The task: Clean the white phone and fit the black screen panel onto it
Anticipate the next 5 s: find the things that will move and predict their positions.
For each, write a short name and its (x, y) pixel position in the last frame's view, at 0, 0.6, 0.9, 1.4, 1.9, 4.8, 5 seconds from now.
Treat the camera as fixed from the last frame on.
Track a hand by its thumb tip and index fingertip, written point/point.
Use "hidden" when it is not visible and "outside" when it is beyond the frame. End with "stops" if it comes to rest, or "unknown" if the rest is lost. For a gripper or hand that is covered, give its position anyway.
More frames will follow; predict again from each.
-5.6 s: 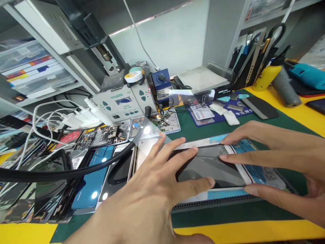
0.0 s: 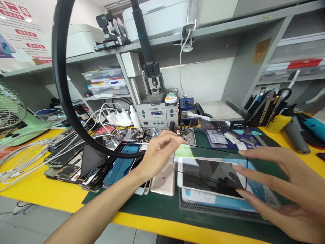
black-bordered glass screen panel: (211, 169) (227, 156) (227, 156) (218, 147) (238, 157) (220, 162) (237, 148)
left hand: (181, 138)/(186, 146) (192, 155)/(192, 144) (194, 148)/(192, 146) (195, 148)/(191, 161) (219, 166)/(206, 175) (208, 163)/(195, 169) (199, 140)/(192, 148)
right hand: (246, 191)/(234, 170) (288, 154)/(251, 158) (275, 152)/(246, 157) (259, 146)/(242, 157) (265, 140)/(242, 162) (249, 148)/(228, 162) (252, 135)/(229, 151)

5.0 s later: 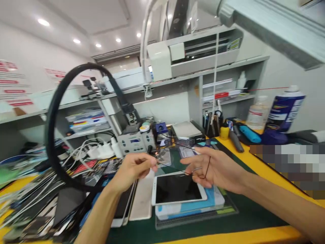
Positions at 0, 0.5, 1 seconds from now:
black-bordered glass screen panel: (183, 159) (182, 158) (177, 165)
left hand: (156, 158)/(156, 166) (159, 159)/(162, 159) (161, 167)/(165, 171)
right hand: (191, 147)/(180, 162) (195, 149)/(183, 161) (199, 167)/(187, 169)

